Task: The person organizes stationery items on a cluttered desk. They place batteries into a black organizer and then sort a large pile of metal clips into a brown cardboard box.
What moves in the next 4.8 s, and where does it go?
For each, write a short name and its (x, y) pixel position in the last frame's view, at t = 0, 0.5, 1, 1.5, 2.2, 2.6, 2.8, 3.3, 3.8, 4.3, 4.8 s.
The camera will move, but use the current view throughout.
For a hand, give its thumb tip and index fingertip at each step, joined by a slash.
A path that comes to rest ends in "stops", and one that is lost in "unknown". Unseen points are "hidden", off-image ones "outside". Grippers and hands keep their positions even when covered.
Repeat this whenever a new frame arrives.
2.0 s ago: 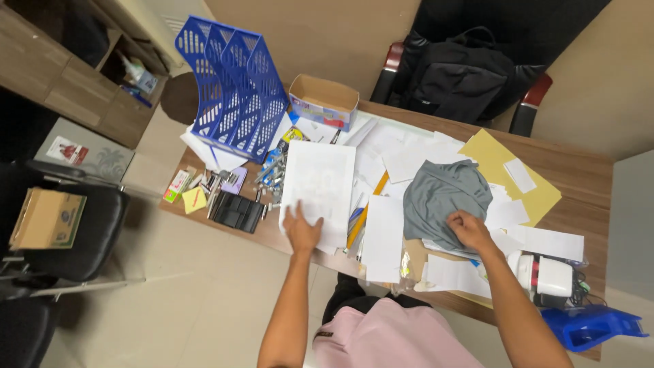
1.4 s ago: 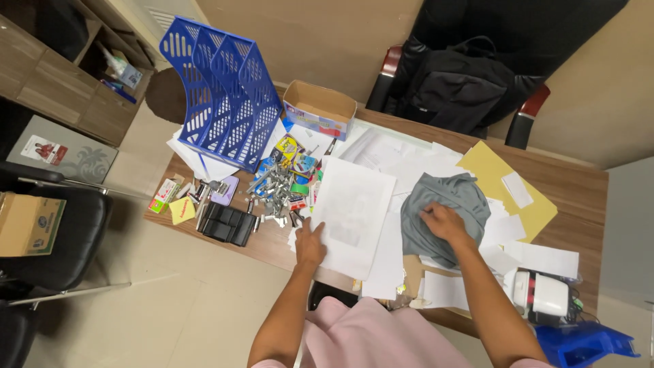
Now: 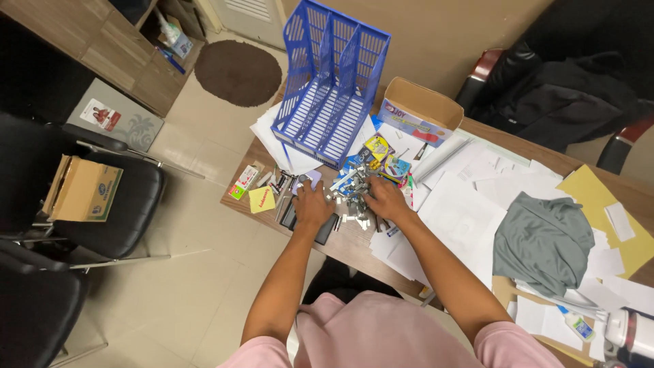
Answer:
black organizer tray: (322, 228) (322, 228) (322, 228) (322, 228) (322, 228) (322, 228) (322, 228) (322, 228) (254, 185) (244, 181) (230, 179)
pair of black batteries: hidden hidden hidden hidden (282, 171) (281, 173) (281, 177) (284, 184) (306, 203) hidden hidden
left hand: (333, 203)/(319, 182) (322, 196)/(315, 174) (310, 198)/(312, 185) (306, 173)/(308, 168) (278, 178)/(284, 176) (273, 176)/(284, 175) (276, 173)/(284, 174) (280, 186)/(285, 177) (295, 201)/(304, 199) (291, 200)/(299, 196) (291, 202)/(305, 192)
right hand: (364, 196)/(368, 183) (339, 186)/(346, 171) (333, 189)/(342, 181) (337, 189)/(345, 178) (328, 192)/(336, 184) (326, 196)/(332, 199) (325, 195)/(332, 198) (327, 195)/(333, 197) (327, 200)/(332, 196) (329, 192)/(330, 188) (320, 193)/(329, 186)

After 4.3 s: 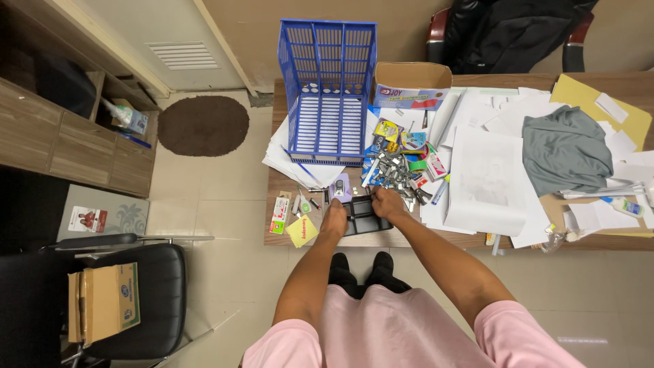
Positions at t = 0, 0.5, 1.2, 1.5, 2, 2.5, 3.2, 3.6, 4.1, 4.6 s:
black organizer tray: (365, 216) (367, 215) (362, 214) (358, 209) (355, 203) (349, 199) (349, 202) (350, 201) (355, 203) (360, 215)
left hand: (340, 222)/(345, 215) (343, 223)/(351, 209) (334, 226)/(334, 208) (327, 221)/(325, 204) (318, 205)/(317, 186) (316, 207)/(307, 194) (311, 193)/(313, 192) (327, 200)/(326, 194) (339, 206)/(339, 201) (326, 204)/(324, 194)
right hand: (373, 198)/(371, 194) (369, 202)/(372, 192) (370, 202)/(373, 190) (368, 205)/(371, 183) (368, 199)/(369, 179) (364, 196)/(364, 177) (364, 199)/(364, 181) (362, 198)/(363, 179) (364, 199)/(366, 180) (365, 205)/(367, 192)

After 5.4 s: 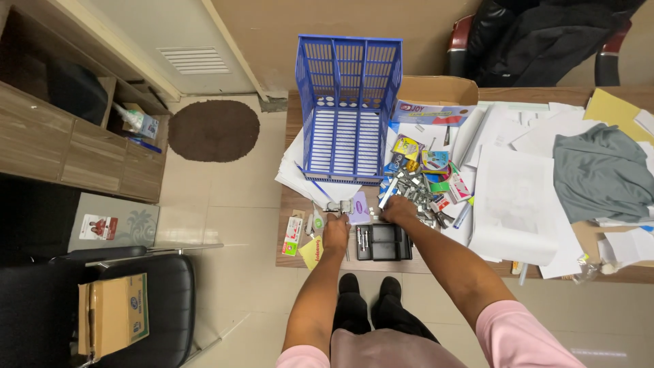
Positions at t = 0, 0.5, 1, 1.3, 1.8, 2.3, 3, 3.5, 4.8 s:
black and silver battery: hidden (376, 209) (365, 226) (360, 238) hidden hidden hidden hidden hidden
black and silver battery: hidden hidden (345, 226) (344, 226) (352, 242) (367, 246) (368, 243) hidden hidden
black and silver battery: hidden hidden hidden hidden hidden hidden (420, 240) (419, 240) (392, 220)
left hand: (349, 226)/(347, 218) (348, 229)/(337, 219) (345, 231)/(343, 222) (345, 228)/(344, 222) (357, 245)/(358, 235) (371, 251)/(369, 234) (370, 244)/(366, 234) (370, 242)/(368, 228) (365, 236)/(358, 232)
right hand: (380, 218)/(387, 209) (374, 215)/(386, 212) (361, 236)/(371, 229) (362, 253)/(361, 236) (353, 244)/(363, 236) (418, 219)/(418, 219) (419, 245)/(424, 233) (420, 248)/(422, 238) (395, 228)/(396, 213)

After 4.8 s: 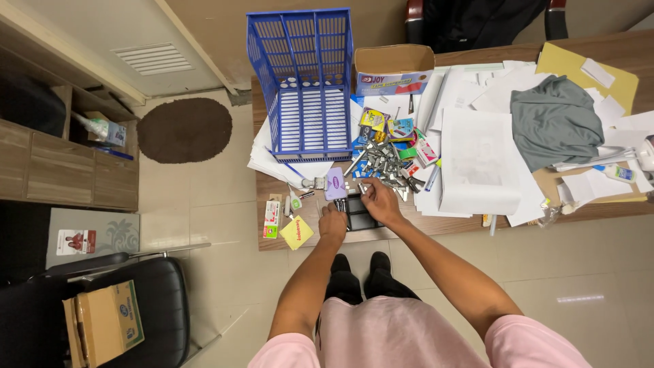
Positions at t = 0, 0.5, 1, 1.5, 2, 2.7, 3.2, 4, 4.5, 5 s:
black and silver battery: (361, 189) (365, 193) (365, 196) (343, 218) hidden hidden hidden hidden hidden hidden
black and silver battery: (307, 194) (307, 194) (307, 194) (307, 194) (309, 192) (335, 220) (338, 228) (342, 228) stops
left hand: (341, 210)/(334, 209) (341, 218)/(339, 212) (341, 207)/(336, 204) (341, 227)/(339, 220) (313, 206)/(314, 188) (340, 224)/(335, 214) (342, 227)/(338, 223) (345, 229)/(345, 221) (354, 229)/(349, 224) (351, 222)/(345, 224)
right hand: (364, 196)/(364, 182) (366, 199)/(366, 185) (366, 203)/(365, 189) (344, 225)/(342, 211) (350, 240)/(346, 226) (360, 251)/(347, 233) (360, 243)/(349, 221) (362, 248)/(351, 227) (372, 242)/(366, 238) (380, 244)/(376, 243)

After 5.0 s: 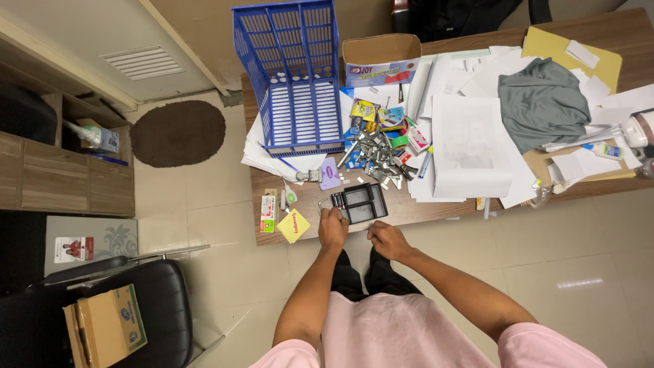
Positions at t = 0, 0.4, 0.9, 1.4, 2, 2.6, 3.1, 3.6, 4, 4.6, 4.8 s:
black organizer tray: (360, 203) (360, 203) (360, 203) (360, 203) (360, 203) (360, 203) (356, 212) (358, 202) (357, 212) (350, 220) (345, 220)
left hand: (346, 218)/(340, 220) (342, 217)/(342, 210) (307, 208)/(308, 204) (321, 193)/(324, 188) (341, 219)/(337, 205) (330, 237)/(333, 231) (334, 218)/(335, 212) (347, 206)/(340, 202) (340, 208)/(337, 206) (302, 212)/(298, 206) (301, 214)/(298, 209)
right hand: (375, 238)/(372, 237) (382, 240)/(378, 239) (394, 235)/(390, 234) (402, 212)/(400, 212) (397, 204)/(394, 187) (392, 186)/(391, 186) (382, 143)/(381, 142) (368, 118)/(371, 96) (373, 124)/(371, 108) (354, 180)/(359, 177) (347, 210)/(357, 197)

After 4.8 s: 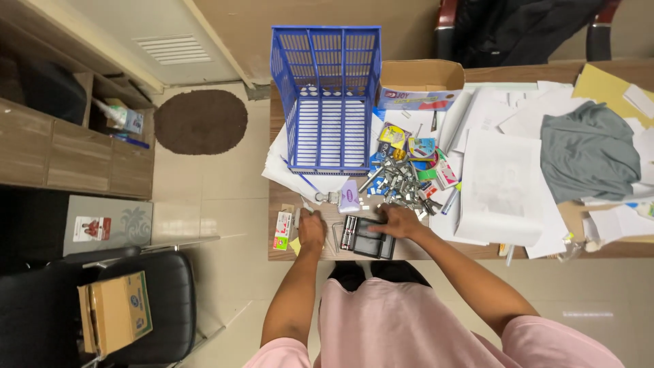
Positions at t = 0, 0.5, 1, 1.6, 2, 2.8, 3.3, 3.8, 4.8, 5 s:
slim translucent plastic case: (307, 205) (309, 210) (328, 214) (377, 210) (401, 232) (392, 226) (378, 219) (404, 215) hidden hidden
left hand: (322, 222)/(319, 217) (318, 220)/(319, 214) (329, 217)/(323, 211) (376, 216)/(370, 205) (336, 240)/(331, 230) (334, 241)/(328, 237) (374, 227)/(371, 217) (336, 235)/(335, 227) (337, 245)/(336, 239) (323, 235)/(322, 229)
right hand: (370, 227)/(381, 214) (383, 216)/(378, 211) (379, 216)/(378, 205) (382, 205)/(379, 205) (400, 230)/(404, 226) (397, 232)/(398, 231) (375, 225)/(373, 220) (398, 214)/(400, 213) (364, 224)/(362, 220) (367, 222)/(366, 216)

